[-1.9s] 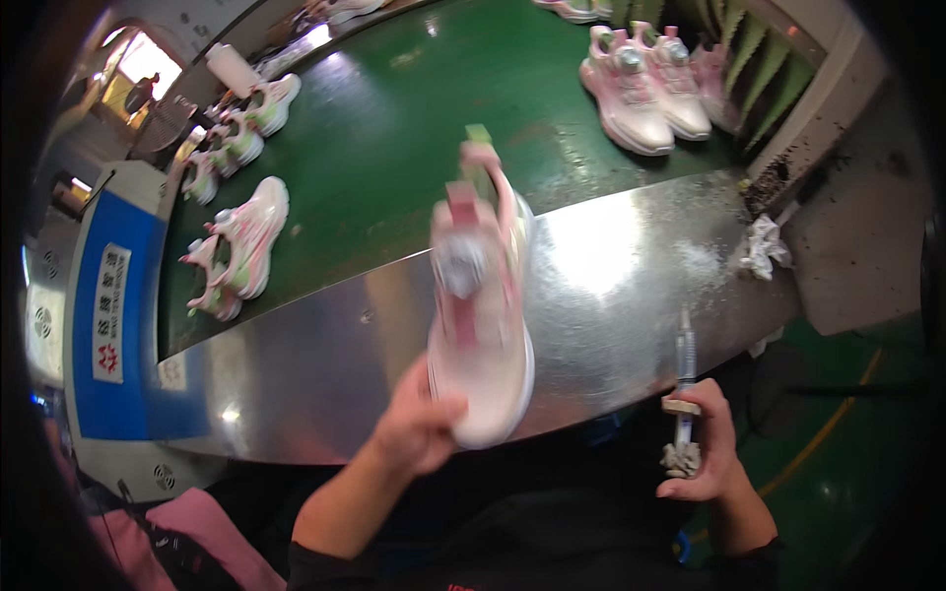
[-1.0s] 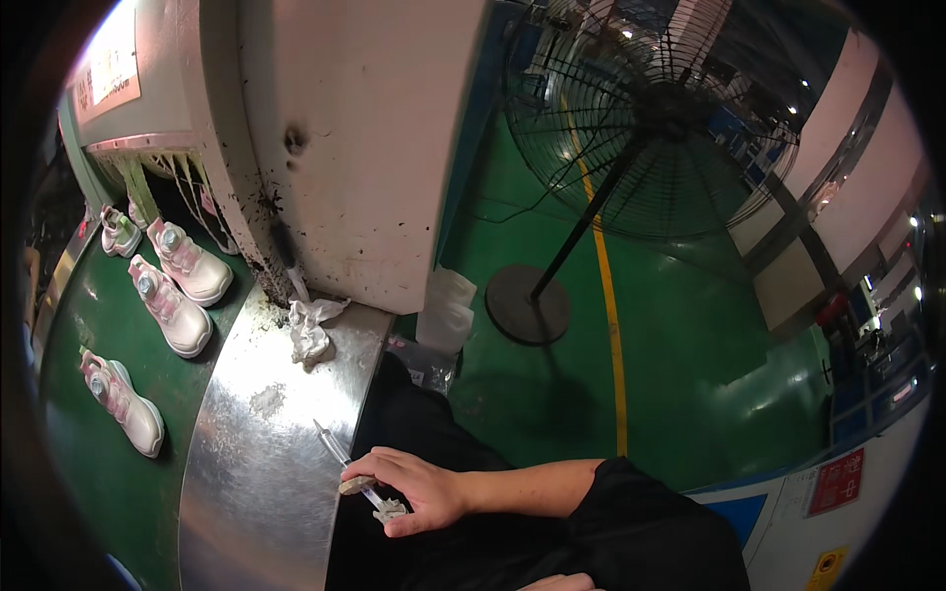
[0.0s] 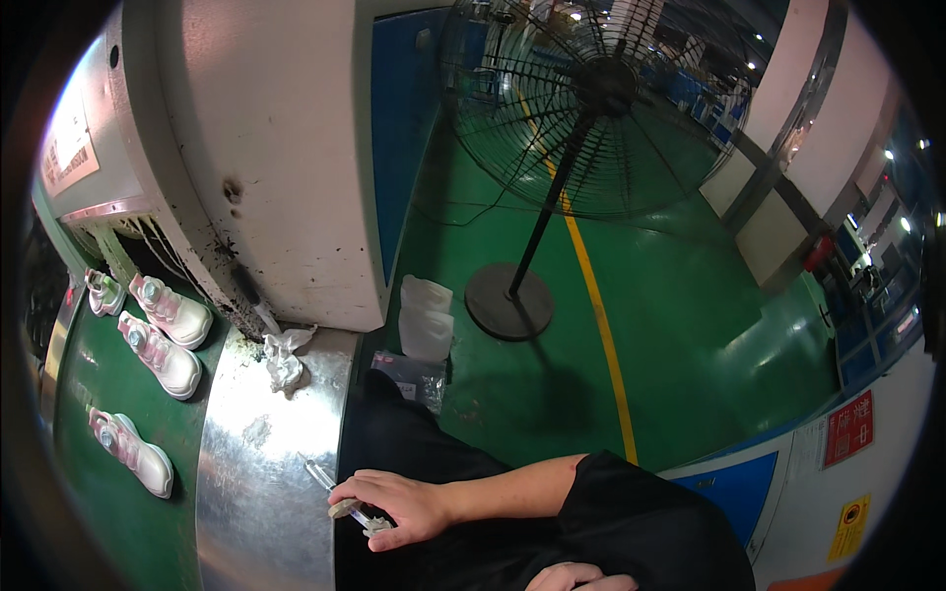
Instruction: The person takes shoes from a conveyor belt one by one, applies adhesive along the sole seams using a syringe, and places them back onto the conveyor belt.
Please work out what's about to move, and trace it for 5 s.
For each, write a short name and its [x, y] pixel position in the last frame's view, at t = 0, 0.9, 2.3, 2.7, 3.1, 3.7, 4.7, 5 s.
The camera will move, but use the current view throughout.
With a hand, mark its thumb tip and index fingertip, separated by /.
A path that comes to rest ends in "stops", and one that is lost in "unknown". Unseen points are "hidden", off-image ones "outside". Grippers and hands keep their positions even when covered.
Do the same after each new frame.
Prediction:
clear adhesive syringe: [340, 498] [352, 491] [308, 433] [308, 437] [295, 450] [311, 500] [282, 493] [291, 494]
left hand: outside outside [285, 590]/[263, 573] outside/[268, 579] [285, 590]/[269, 580] outside unknown
right hand: [375, 548]/[335, 498] [387, 543]/[345, 493] [332, 453]/[328, 447] [339, 450]/[335, 445] [315, 461]/[315, 457] [327, 506]/[319, 499] [325, 549]/[274, 480] [323, 548]/[278, 467]

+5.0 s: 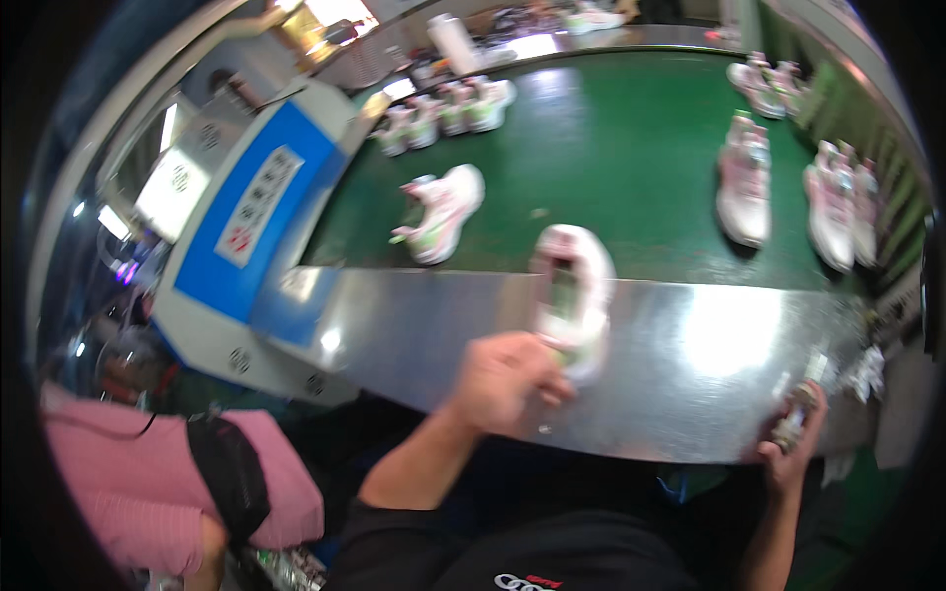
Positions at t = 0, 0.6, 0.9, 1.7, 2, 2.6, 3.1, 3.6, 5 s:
clear adhesive syringe: [798, 411] [823, 424] [815, 436] [786, 455] [745, 454] [732, 460] [734, 454] [738, 445] [712, 499]
pink and white sneaker: [571, 300] [623, 352] [629, 353] [646, 414] [649, 428] [650, 439] [638, 419] [632, 388] [619, 374]
left hand: [548, 348]/[556, 368] [565, 278]/[573, 279] [615, 277]/[599, 286] [632, 400]/[657, 319] [633, 420]/[660, 335] [634, 428]/[662, 346] [632, 413]/[651, 329] [624, 354]/[642, 289] [580, 274]/[613, 276]
right hand: [764, 453]/[804, 384] [809, 469]/[829, 408] [806, 479]/[828, 420] unknown

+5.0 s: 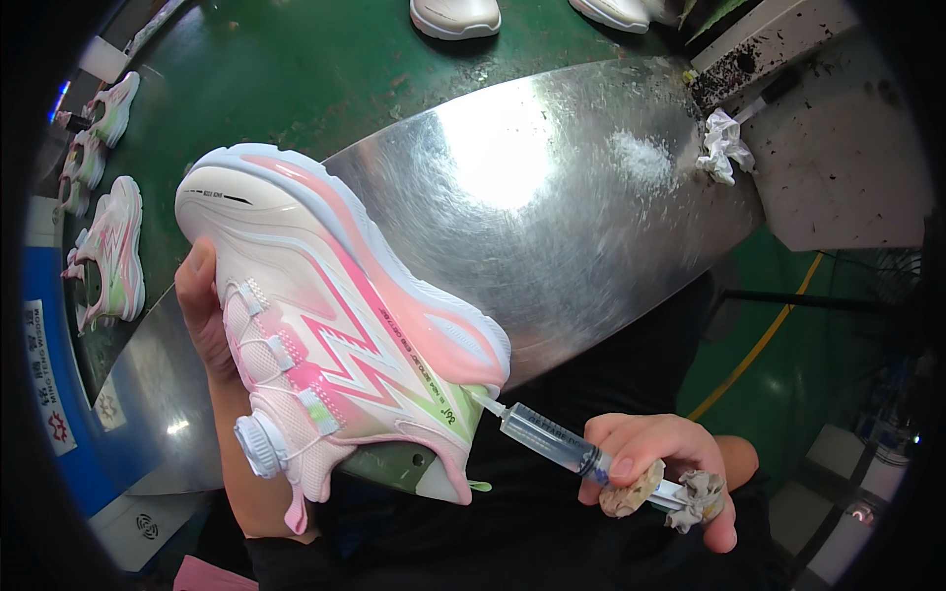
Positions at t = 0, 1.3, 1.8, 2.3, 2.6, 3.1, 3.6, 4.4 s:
clear adhesive syringe: [579, 457] [549, 414] [525, 438] [527, 481] [566, 522] [673, 546] [686, 526] [637, 501]
pink and white sneaker: [340, 325] [313, 358] [328, 392] [366, 406] [382, 409] [437, 414] [450, 392] [455, 350]
left hand: [196, 244]/[253, 203] [225, 389]/[217, 330] [262, 484]/[276, 441] [374, 530]/[374, 453] [424, 529]/[452, 440] [530, 485]/[541, 412] [553, 452]/[569, 361] [557, 432]/[590, 351]
right hand: [735, 547]/[615, 476] [657, 533]/[555, 422] [617, 561]/[529, 447] outside/[534, 492] outside/[579, 536] outside/[698, 585] outside/[703, 576] [597, 588]/[613, 551]

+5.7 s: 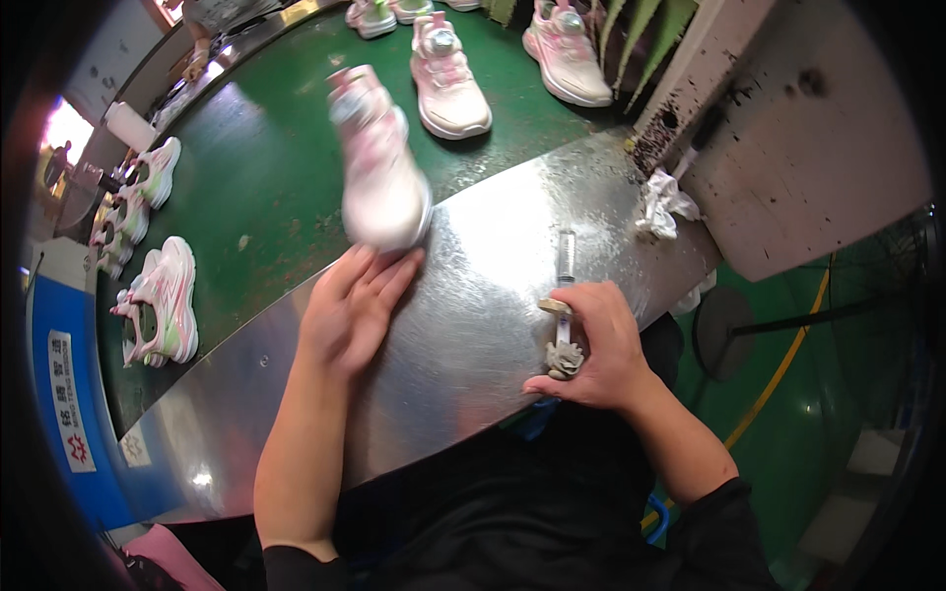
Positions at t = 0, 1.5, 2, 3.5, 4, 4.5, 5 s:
clear adhesive syringe: [565, 303] [582, 319] [600, 368] [364, 521] [384, 488] [423, 451] [449, 472]
pink and white sneaker: [378, 165] [403, 117] stops
pink and white sneaker: [173, 300] [173, 300] [305, 379] [259, 470] [287, 444] [312, 413] [334, 401]
left hand: [363, 259]/[388, 246] [252, 448]/[225, 386] [231, 307]/[245, 290] [293, 484]/[249, 394] [261, 456]/[238, 350] [217, 397]/[246, 315] [220, 361]/[258, 316]
right hand: [530, 379]/[558, 296] [557, 404]/[579, 302] [587, 450]/[598, 323] outside/[358, 557] outside/[391, 517] [611, 574]/[442, 462] [611, 579]/[466, 484]

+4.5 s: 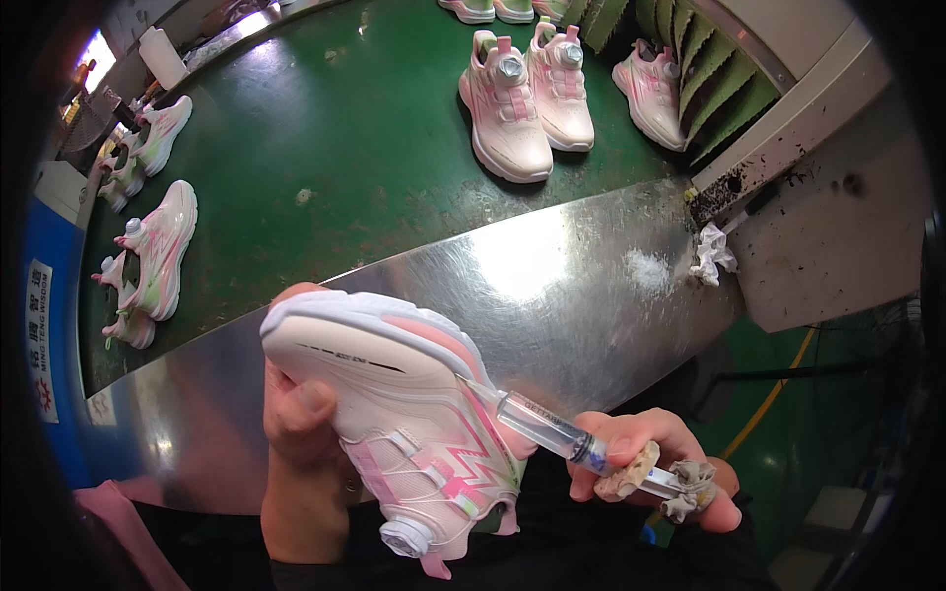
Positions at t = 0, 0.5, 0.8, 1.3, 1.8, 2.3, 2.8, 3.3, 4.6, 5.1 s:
clear adhesive syringe: [579, 448] [575, 470] [586, 488] [589, 487] [578, 472] [546, 472] [556, 490] [580, 539] [660, 535] [639, 527]
pink and white sneaker: [406, 414] [401, 398] [403, 393] [403, 393] [384, 407] [376, 430] [407, 457] [430, 462] [511, 436] [518, 411]
left hand: [321, 395]/[341, 289] [276, 340]/[330, 292] [273, 313]/[325, 284] [271, 300]/[326, 274] [243, 355]/[285, 345] [263, 455]/[270, 446] [348, 559]/[345, 504] [443, 570]/[456, 501] [572, 476]/[575, 397] [574, 462]/[598, 414]
right hand: [742, 518]/[617, 452] [723, 534]/[598, 478] [718, 548]/[607, 500] [707, 547]/[611, 496] [676, 546]/[591, 481] [623, 569]/[554, 481] [620, 584]/[567, 503] outside/[602, 546] outside/[656, 573] outside/[629, 555]

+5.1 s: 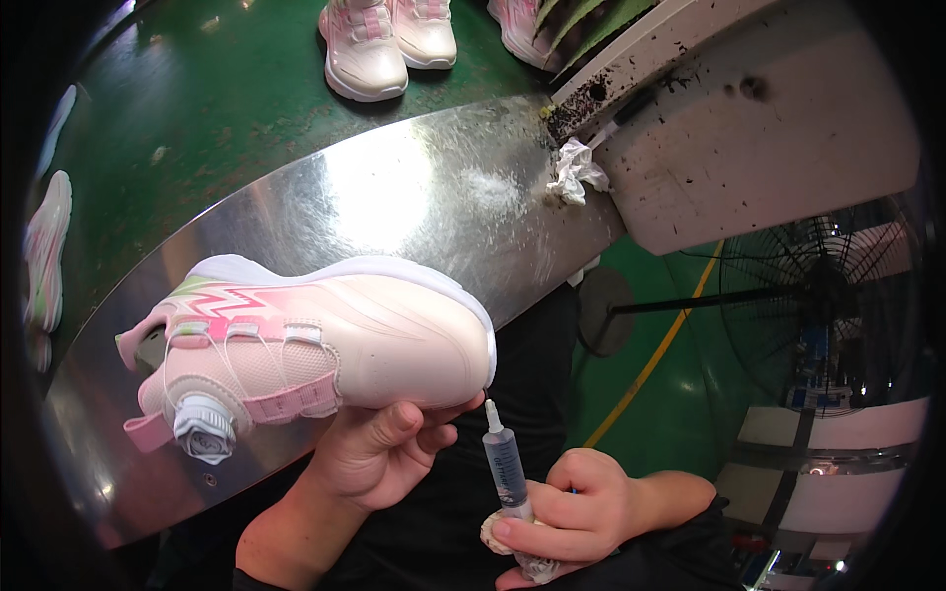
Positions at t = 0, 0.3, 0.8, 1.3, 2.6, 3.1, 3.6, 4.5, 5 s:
clear adhesive syringe: [511, 488] [509, 482] [574, 427] [480, 239] [447, 237] [467, 241] [491, 274] [408, 558] outside
pink and white sneaker: [313, 347] [314, 339] [290, 386] [241, 213] [298, 36] stops
pink and white sneaker: [47, 251] [47, 251] [47, 251] [47, 251] hidden hidden hidden [158, 448] [187, 488]
left hand: [402, 409]/[430, 349] [403, 405]/[431, 345] [373, 499]/[402, 430] [223, 330]/[240, 273] unknown
right hand: [508, 578]/[502, 524] [496, 564]/[487, 524] [526, 543]/[570, 461] [441, 330]/[482, 233] [404, 342]/[447, 242] [416, 354]/[451, 247] [457, 383]/[468, 279] [802, 565]/outside unknown

